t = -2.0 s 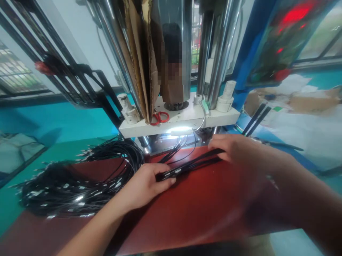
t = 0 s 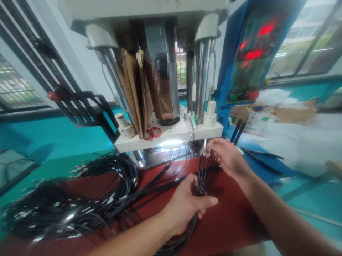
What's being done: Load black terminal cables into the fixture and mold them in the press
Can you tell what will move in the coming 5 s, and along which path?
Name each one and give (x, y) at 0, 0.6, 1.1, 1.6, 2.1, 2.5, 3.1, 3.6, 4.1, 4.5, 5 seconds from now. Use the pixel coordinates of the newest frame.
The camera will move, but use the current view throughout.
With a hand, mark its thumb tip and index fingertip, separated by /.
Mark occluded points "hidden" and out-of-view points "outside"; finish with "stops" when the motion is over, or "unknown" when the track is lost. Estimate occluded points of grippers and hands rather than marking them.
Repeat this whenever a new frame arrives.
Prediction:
black terminal cable bundle: (200, 196) (199, 199) (200, 201) (200, 203) (201, 206) (201, 204) (195, 207) (199, 206) (200, 218) (196, 212) (193, 213)
left hand: (216, 198)/(203, 188) (207, 187)/(203, 183) (202, 181)/(204, 184) (206, 187)/(203, 185) (208, 189)/(203, 186) (221, 201)/(207, 191) (210, 184)/(200, 181) (210, 185)/(212, 185) (207, 207)/(207, 205) (200, 187)/(200, 184) (197, 189)/(197, 183)
right hand: (208, 143)/(210, 144) (212, 144)/(213, 145) (214, 145)/(215, 142) (214, 146)/(216, 146) (213, 148)/(215, 148) (216, 149)/(218, 150) (211, 152)/(213, 153) (204, 155)/(207, 157) (186, 168)/(185, 173) (191, 160)/(187, 164) (181, 157)/(182, 158)

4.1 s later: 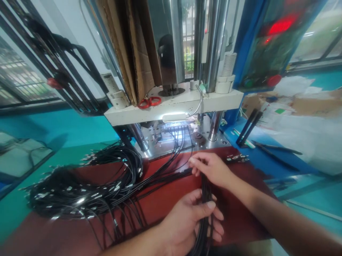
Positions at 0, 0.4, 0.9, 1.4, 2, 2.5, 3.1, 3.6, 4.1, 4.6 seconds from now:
black terminal cable bundle: (206, 210) (201, 204) (198, 204) (193, 205) (203, 212) (201, 217) (201, 218) (202, 216) (201, 214) (202, 217)
metal fixture bar: (171, 154) (171, 154) (175, 151) (213, 163) (220, 163) (213, 164) (210, 165) (214, 164) (216, 166) (215, 167)
left hand: (213, 200)/(213, 198) (206, 180)/(206, 176) (203, 182)/(203, 176) (204, 175)/(200, 175) (221, 190)/(216, 185) (221, 196)/(219, 191) (223, 192)/(218, 194) (217, 186)/(215, 185) (215, 184)/(209, 182) (220, 191)/(218, 191)
right hand: (191, 160)/(190, 165) (197, 152)/(192, 155) (186, 149)/(187, 150) (221, 173)/(214, 171) (228, 169)/(219, 165) (224, 172)/(216, 167) (220, 175)/(214, 169) (225, 174)/(218, 169) stops

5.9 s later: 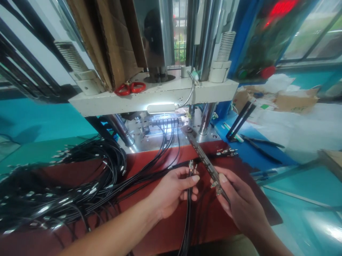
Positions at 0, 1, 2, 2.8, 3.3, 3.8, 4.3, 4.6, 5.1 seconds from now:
left hand: (201, 178)/(199, 174) (208, 179)/(203, 186) (195, 166)/(193, 171) (208, 179)/(204, 183) (208, 180)/(203, 186) (201, 188)/(203, 176) (200, 178)/(194, 174) (200, 171)/(196, 175) (204, 174)/(198, 181)
right hand: (218, 174)/(213, 169) (216, 174)/(210, 168) (219, 179)/(212, 172) (217, 181)/(211, 170) (215, 179)/(209, 171) (222, 180)/(215, 174) (222, 181)/(216, 175) (222, 182)/(214, 175) (219, 182)/(212, 174)

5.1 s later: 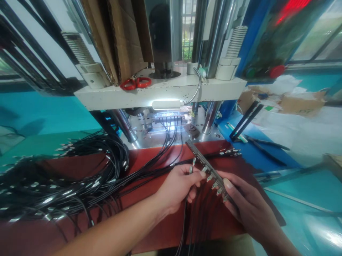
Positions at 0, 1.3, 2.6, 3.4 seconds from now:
left hand: (207, 173)/(201, 179) (198, 168)/(192, 168) (193, 162)/(190, 162) (196, 162)/(191, 173)

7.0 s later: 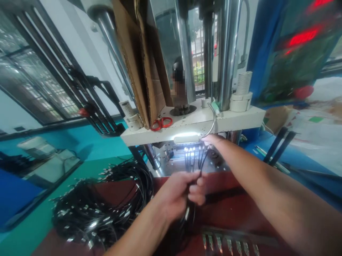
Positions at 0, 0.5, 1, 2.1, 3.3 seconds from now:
black terminal cable bundle: (193, 181) (88, 187) (116, 206) hidden hidden
metal fixture bar: (235, 233) (235, 233) (235, 233) (235, 233) (227, 236)
metal fixture bar: hidden (186, 146) (183, 178) (178, 180) (186, 178)
white plastic runner: hidden (185, 149) (186, 181) (170, 188) outside
left hand: (200, 174)/(206, 176) (92, 173)/(95, 176) (125, 159)/(120, 166) (188, 238)/(195, 231) (187, 235)/(194, 219)

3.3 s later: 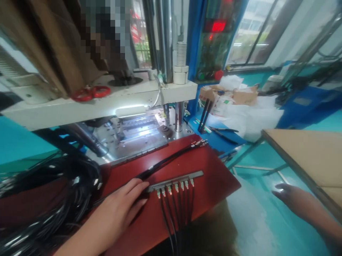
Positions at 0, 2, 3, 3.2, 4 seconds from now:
black terminal cable bundle: (177, 213) (143, 153) (146, 150) stops
metal fixture bar: (172, 181) (138, 123) stops
left hand: (143, 199)/(149, 185) (130, 134)/(122, 128) (131, 178)/(134, 184) stops
right hand: (268, 186)/(271, 188) (156, 116)/(158, 116) (155, 125)/(154, 121) (155, 125)/(154, 123) (151, 124)/(151, 124)

